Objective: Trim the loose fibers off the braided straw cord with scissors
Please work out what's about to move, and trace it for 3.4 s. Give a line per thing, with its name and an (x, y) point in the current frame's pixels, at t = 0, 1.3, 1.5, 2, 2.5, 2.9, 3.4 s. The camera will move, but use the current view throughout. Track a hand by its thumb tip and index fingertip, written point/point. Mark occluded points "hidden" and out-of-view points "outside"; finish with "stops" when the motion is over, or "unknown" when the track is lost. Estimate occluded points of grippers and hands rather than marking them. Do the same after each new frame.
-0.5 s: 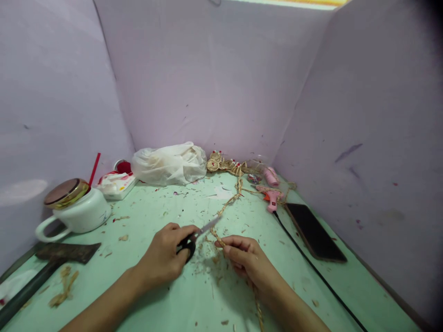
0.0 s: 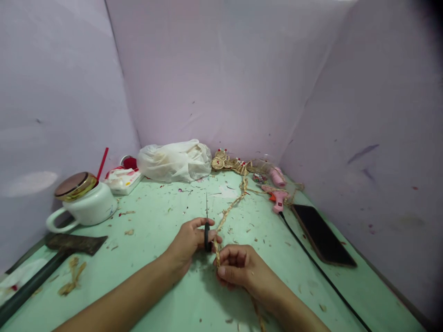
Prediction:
black-handled scissors: (207, 226) (199, 213) (209, 237) (213, 239) (213, 241) (210, 228) (213, 237)
braided straw cord: (217, 249) (221, 240) (226, 236) (226, 239) (225, 238) (231, 231) (225, 235)
left hand: (217, 231)/(211, 222) (208, 223)/(204, 211) (198, 248)/(213, 234) (194, 251)/(217, 233) (194, 250)/(218, 243) (196, 241)/(212, 229) (197, 249)/(219, 229)
right hand: (216, 273)/(218, 268) (222, 249)/(220, 244) (229, 245)/(225, 239) (229, 250)/(225, 245) (232, 248)/(226, 243) (233, 236)/(227, 233) (232, 241)/(222, 239)

